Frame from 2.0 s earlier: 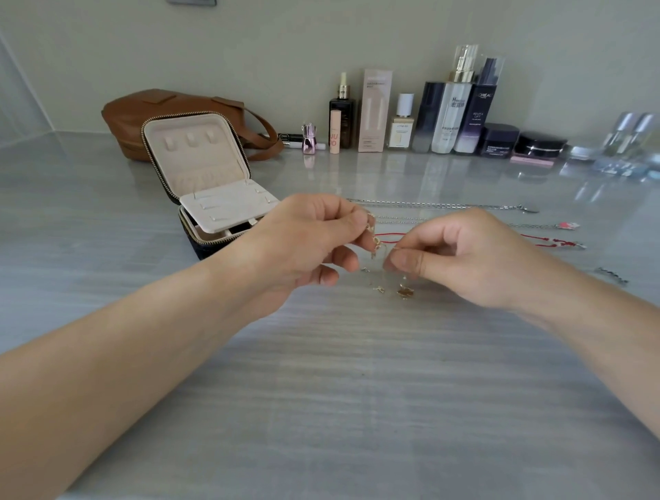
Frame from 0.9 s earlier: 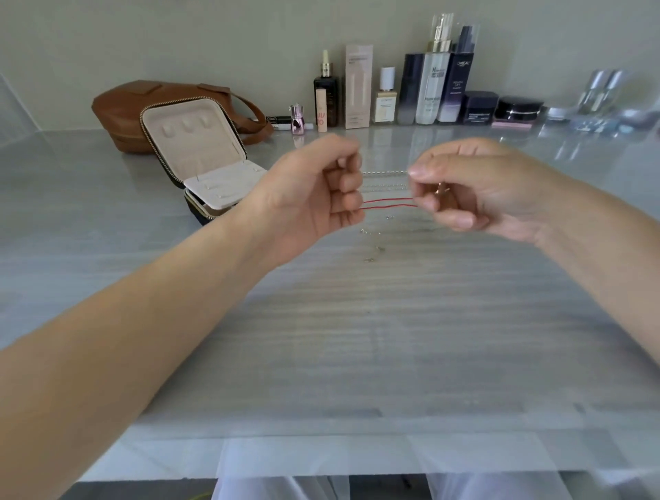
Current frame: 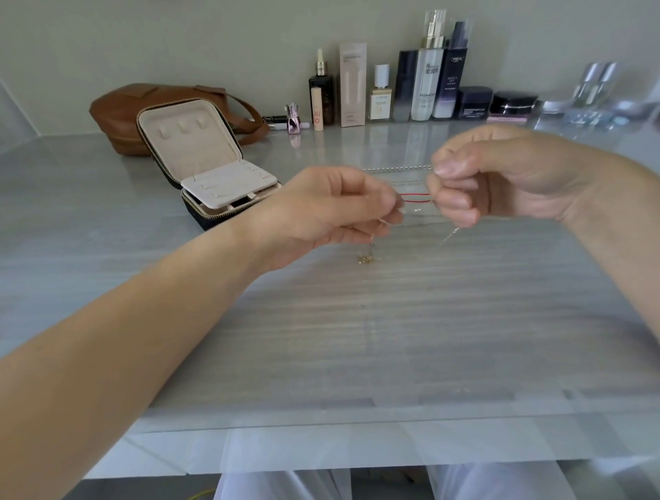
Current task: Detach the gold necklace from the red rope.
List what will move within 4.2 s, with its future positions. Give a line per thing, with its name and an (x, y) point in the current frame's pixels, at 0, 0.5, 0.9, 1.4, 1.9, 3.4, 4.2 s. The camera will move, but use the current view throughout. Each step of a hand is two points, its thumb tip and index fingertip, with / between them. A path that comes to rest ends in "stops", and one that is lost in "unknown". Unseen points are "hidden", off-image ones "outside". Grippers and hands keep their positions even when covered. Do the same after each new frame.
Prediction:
thin gold necklace with pendant: (428, 242) (441, 259) (443, 257) (436, 258) (433, 258) (428, 252) (429, 247)
left hand: (395, 209)/(397, 208) (374, 252)/(382, 249) (371, 233)/(369, 233) (367, 233)/(369, 225) (362, 228)/(368, 218) (378, 218)/(376, 222) (389, 221)/(388, 220)
right hand: (439, 181)/(485, 185) (491, 248)/(498, 255) (451, 254)/(469, 247) (371, 245)/(371, 247) (369, 240)/(375, 248) (382, 214)/(385, 229) (378, 208)/(385, 223)

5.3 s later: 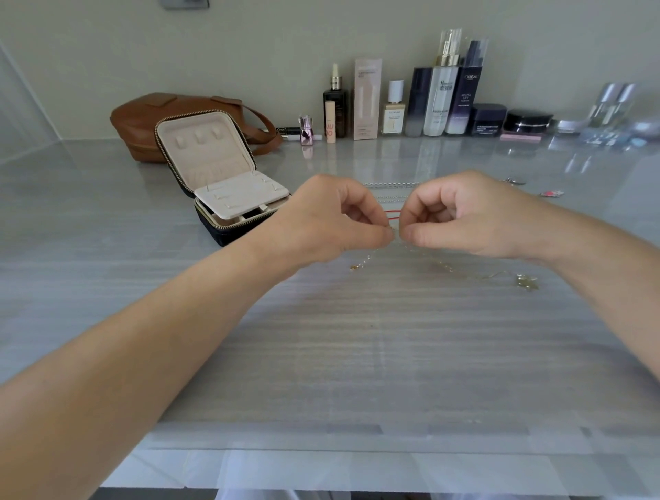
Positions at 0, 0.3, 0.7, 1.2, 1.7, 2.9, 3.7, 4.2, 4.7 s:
left hand: (397, 238)/(388, 231) (397, 234)/(398, 236) (390, 226)/(389, 233) (391, 227)/(390, 232) (380, 229)/(384, 228) (388, 219)/(387, 224) (384, 219)/(386, 223) (385, 223)/(387, 218) (386, 214)/(393, 217)
right hand: (395, 236)/(397, 239) (402, 236)/(403, 237) (392, 226)/(386, 228) (394, 226)/(388, 231) (399, 226)/(396, 233) (392, 214)/(388, 215) (398, 214)/(395, 217) (395, 221)/(395, 218) (397, 224)/(397, 220)

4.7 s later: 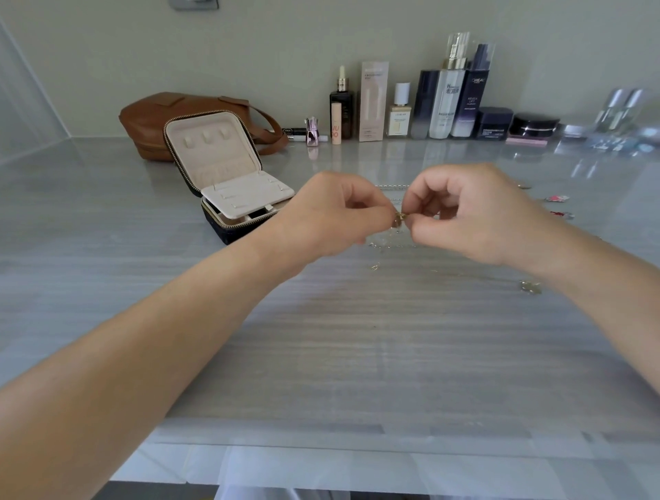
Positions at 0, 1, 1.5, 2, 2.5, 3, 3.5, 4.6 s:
thin gold necklace with pendant: (438, 268) (441, 250) (445, 257) (444, 262) (443, 273) (445, 278) (447, 278) (443, 270)
left hand: (391, 216)/(398, 219) (404, 226)/(394, 225) (397, 223)/(398, 228) (397, 247)/(398, 247) (400, 251)/(400, 252) (397, 239)/(391, 243) (396, 254)/(392, 249) (401, 242)/(400, 244)
right hand: (401, 226)/(402, 222) (404, 223)/(395, 213) (399, 258)/(389, 255) (398, 263)/(407, 264) (401, 263)/(414, 262) (407, 261)/(415, 262) (407, 243)/(408, 247) (406, 231)/(408, 239)

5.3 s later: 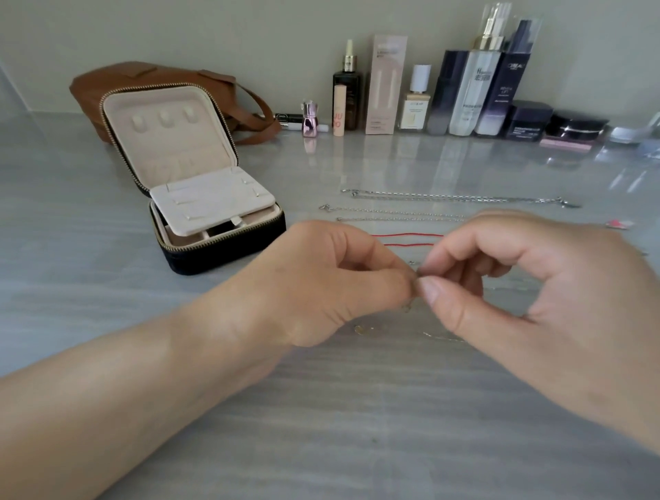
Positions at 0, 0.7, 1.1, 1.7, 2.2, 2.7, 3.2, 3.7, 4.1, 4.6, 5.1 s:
thin gold necklace with pendant: (438, 336) (460, 340) (481, 346) (473, 337) (473, 340) (475, 340) (474, 343) (475, 337) stops
left hand: (434, 292)/(436, 291) (430, 286)/(433, 288) (420, 271)/(423, 279) (451, 294)/(427, 287) (444, 284)/(416, 288) (446, 286)/(424, 293) (415, 267)/(416, 275) (421, 281)/(427, 290) (421, 277)/(422, 283) (418, 279)/(425, 284) (428, 288)/(426, 294)
right hand: (421, 293)/(420, 294) (429, 300)/(404, 280) (447, 280)/(426, 256) (435, 275)/(412, 269) (442, 284)/(417, 269) (425, 298)/(429, 305) (431, 281)/(427, 292) (414, 290)/(422, 301) (418, 293)/(410, 278) (441, 278)/(411, 277) (439, 295)/(415, 286)

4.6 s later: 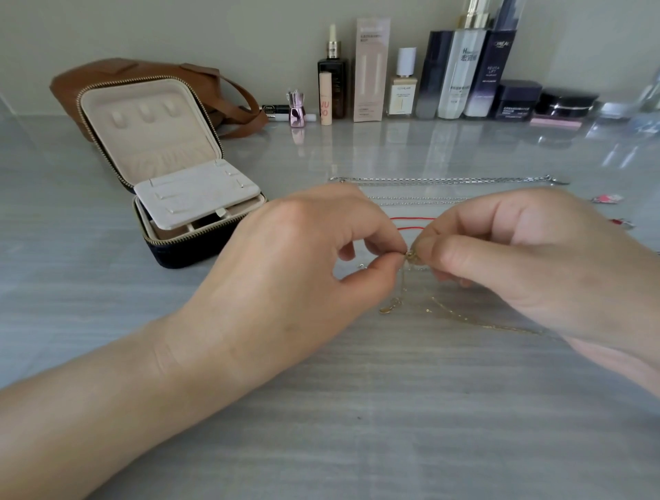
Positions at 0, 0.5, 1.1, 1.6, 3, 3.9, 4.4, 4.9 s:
thin gold necklace with pendant: (456, 314) (456, 311) (437, 312) (444, 308) (446, 320) (455, 312) (458, 311) (449, 316)
left hand: (399, 259)/(406, 264) (409, 268)/(407, 273) (404, 271)/(406, 274) (405, 265)/(400, 278) (427, 265)/(405, 285) (415, 238)/(411, 245) (414, 243)/(403, 241) (416, 238)/(433, 255)
right hand: (419, 256)/(392, 258) (418, 274)/(394, 265) (408, 278)/(408, 289) (397, 257)/(399, 271) (406, 266)/(408, 285) (414, 248)/(396, 241) (409, 249)/(392, 234) (409, 261)/(399, 258)

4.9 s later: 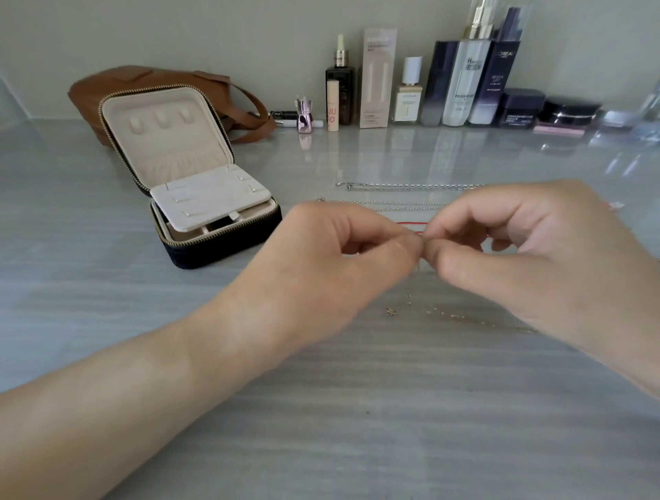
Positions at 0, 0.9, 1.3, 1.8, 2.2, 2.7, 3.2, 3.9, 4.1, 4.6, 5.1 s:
left hand: (423, 242)/(438, 259) (421, 283)/(414, 276) (422, 274)/(421, 287) (424, 286)/(415, 287) (430, 265)/(420, 268) (419, 253)/(416, 271) (419, 253)/(416, 258) (415, 259)/(411, 268) (419, 263)/(414, 271) (415, 266)/(421, 276) (430, 271)/(423, 276)
right hand: (416, 264)/(407, 262) (446, 269)/(422, 259) (427, 281)/(413, 269) (442, 284)/(414, 267) (443, 274)/(423, 273) (396, 275)/(408, 261) (444, 253)/(419, 236) (405, 272)/(411, 269) (407, 272)/(411, 252) (414, 272)/(423, 277) (418, 286)/(429, 288)

